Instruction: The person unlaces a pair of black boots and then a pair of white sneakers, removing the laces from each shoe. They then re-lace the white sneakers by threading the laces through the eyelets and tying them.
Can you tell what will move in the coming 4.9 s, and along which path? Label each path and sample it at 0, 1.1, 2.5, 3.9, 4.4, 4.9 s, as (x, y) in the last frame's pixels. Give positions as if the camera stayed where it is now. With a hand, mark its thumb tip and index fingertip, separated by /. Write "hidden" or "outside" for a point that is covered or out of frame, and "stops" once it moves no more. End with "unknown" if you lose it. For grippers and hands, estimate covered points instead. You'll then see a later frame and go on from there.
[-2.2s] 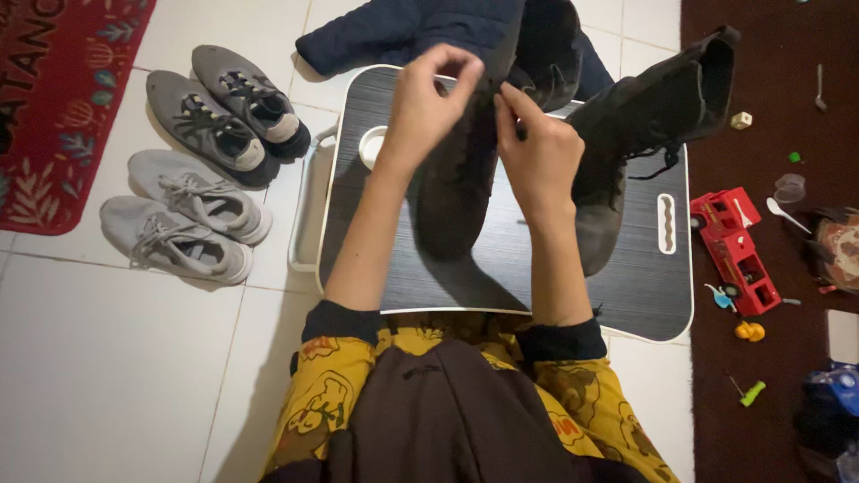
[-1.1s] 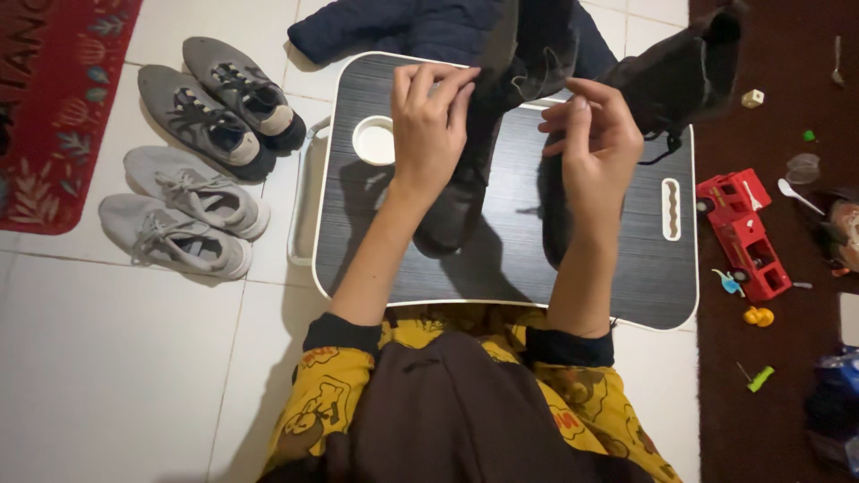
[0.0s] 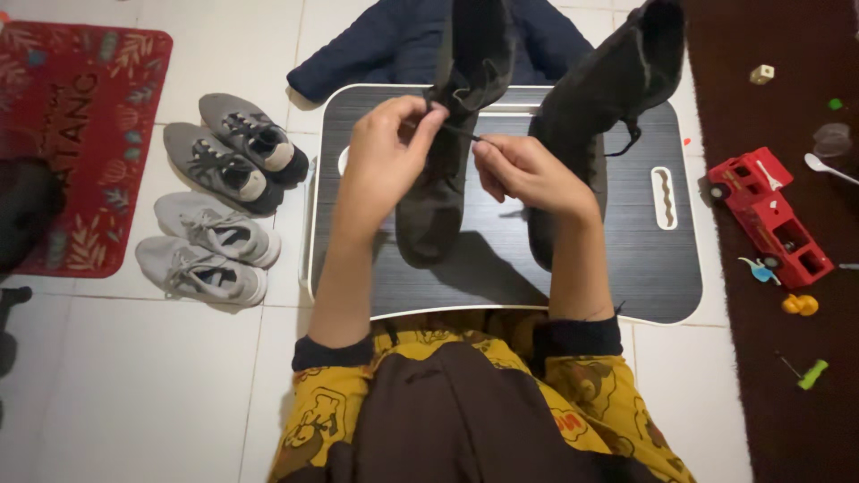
left hand: (441, 112)/(434, 108) (471, 118)/(468, 108) (454, 113)/(468, 83) (407, 63)/(403, 65) (406, 97)/(403, 104) (452, 132)/(456, 134)
right hand: (479, 149)/(492, 179) (475, 90)/(475, 105) (505, 86)/(490, 114) (538, 86)/(535, 88) (527, 120)/(520, 129) (434, 176)/(441, 173)

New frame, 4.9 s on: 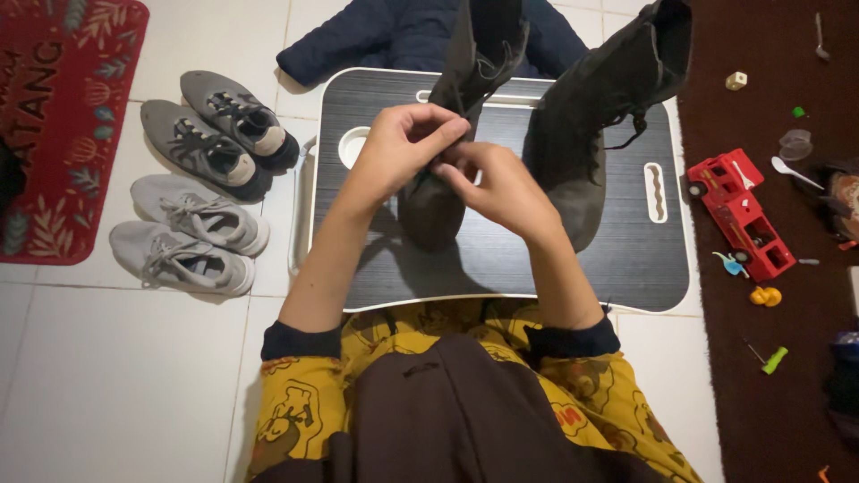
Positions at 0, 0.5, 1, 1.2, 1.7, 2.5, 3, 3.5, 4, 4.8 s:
left hand: (460, 127)/(463, 129) (460, 123)/(456, 120) (453, 118)/(449, 104) (453, 118)/(450, 101) (450, 114)/(449, 103) (463, 127)/(460, 114) (426, 96)/(428, 84) (460, 125)/(454, 114) (476, 132)/(459, 122) (459, 111)/(473, 68)
right hand: (439, 172)/(446, 169) (465, 144)/(466, 134) (483, 92)/(476, 86) (475, 88)/(467, 86) (470, 90)/(468, 87) (501, 110)/(505, 104) (532, 110)/(534, 106) (493, 113)/(487, 109) (477, 106)/(473, 90) (475, 127)/(468, 111)

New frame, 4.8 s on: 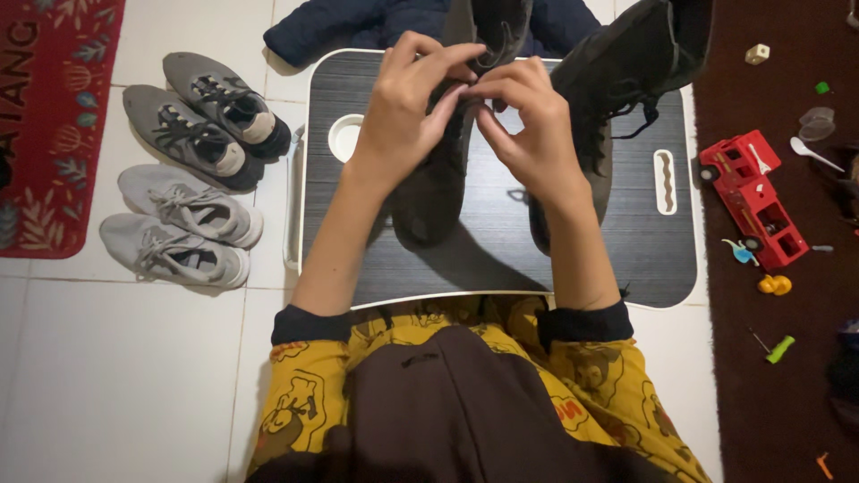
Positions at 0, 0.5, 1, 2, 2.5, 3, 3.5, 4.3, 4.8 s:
black lace-up boot: (451, 110) (449, 111) (448, 110) (451, 108) (451, 111) (450, 110) (452, 103) (254, 130) (7, 313)
black lace-up boot: (601, 107) (601, 107) (601, 107) (595, 110) (540, 106) (520, 111) (525, 113) (347, 100) (73, 252)
left hand: (462, 92)/(478, 45) (460, 92)/(474, 55) (463, 80)/(463, 69) (471, 108)/(433, 16) (479, 115)/(445, 25) (477, 118)/(434, 45) (480, 114)/(428, 60) (323, 128)/(254, 90) (96, 282)/(20, 295)
right hand: (479, 109)/(471, 92) (490, 88)/(479, 69) (482, 82)/(498, 91) (625, 58)/(665, 51) (591, 42)/(619, 53) (571, 59)/(617, 18) (503, 109)/(518, 91) (335, 89)/(357, 80) (107, 261)/(98, 232)

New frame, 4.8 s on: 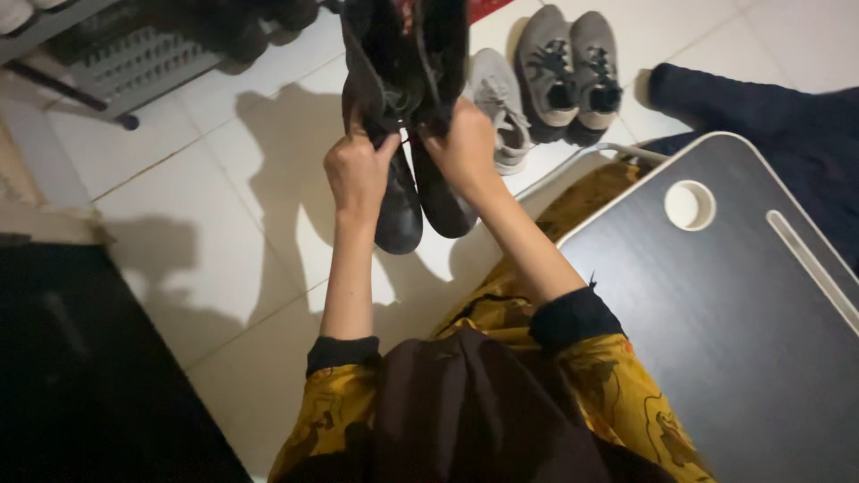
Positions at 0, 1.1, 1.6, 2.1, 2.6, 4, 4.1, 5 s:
black lace-up boot: (380, 121) (310, 191) (312, 212) stops
black lace-up boot: (440, 114) (353, 168) (357, 183) stops
white mesh sneaker: (422, 143) (422, 143) (417, 129) (415, 140) (537, 46) outside stops
white mesh sneaker: (498, 110) (498, 110) (450, 93) (457, 106) (653, 31) outside outside outside
left hand: (397, 135)/(357, 105) (350, 191)/(339, 209) (445, 156)/(405, 121) (433, 157)/(409, 123) (526, 115)/(522, 51) outside outside outside
right hand: (425, 131)/(441, 107) (370, 181)/(361, 168) (440, 146)/(447, 139) (447, 158)/(458, 153) (595, 141)/(603, 140) outside outside outside

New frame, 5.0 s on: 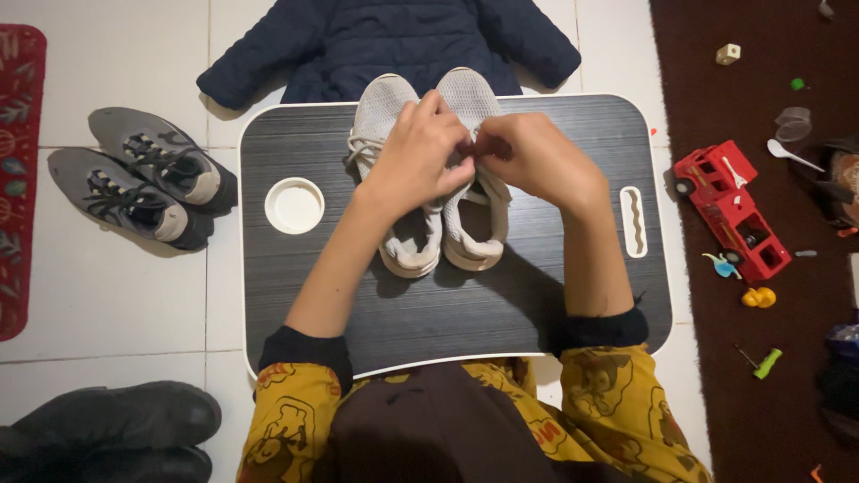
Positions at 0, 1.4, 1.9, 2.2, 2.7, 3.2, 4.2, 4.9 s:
white mesh sneaker: (472, 168) (463, 165) (463, 164) (467, 166) (466, 172) (465, 189) (468, 184) (473, 170)
left hand: (470, 165)/(461, 149) (377, 85)/(379, 105) (470, 167)/(464, 159) (464, 164)/(460, 160) (463, 144)/(429, 179) (461, 129)/(430, 169) (382, 154)/(386, 154) (409, 129)/(410, 103)
right hand: (486, 161)/(484, 149) (504, 119)/(524, 138) (544, 134)/(573, 124) (495, 158)/(493, 124) (481, 185)/(487, 170) (555, 156)/(542, 156) (494, 183)/(511, 178) (475, 156)/(486, 152)

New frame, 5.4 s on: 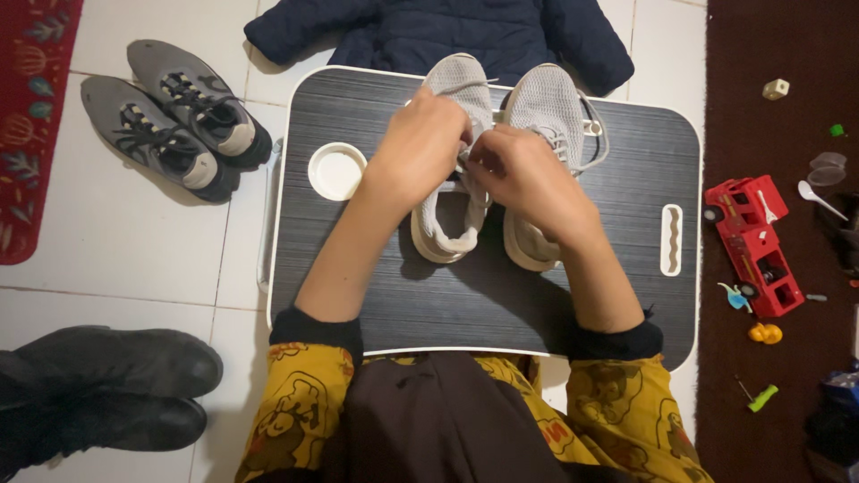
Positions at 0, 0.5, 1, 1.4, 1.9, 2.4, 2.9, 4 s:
left hand: (454, 135)/(463, 136) (459, 145)/(459, 140) (458, 143)/(451, 140) (452, 144)/(449, 144) (459, 166)/(446, 152) (451, 148)/(439, 141) (441, 145)/(446, 144) (453, 153)/(447, 150)
right hand: (470, 169)/(480, 161) (521, 176)/(515, 160) (468, 163)/(478, 156) (476, 163)/(482, 149) (485, 165)/(479, 164) (491, 148)/(478, 151) (654, 55)/(591, 42) (469, 166)/(479, 154)

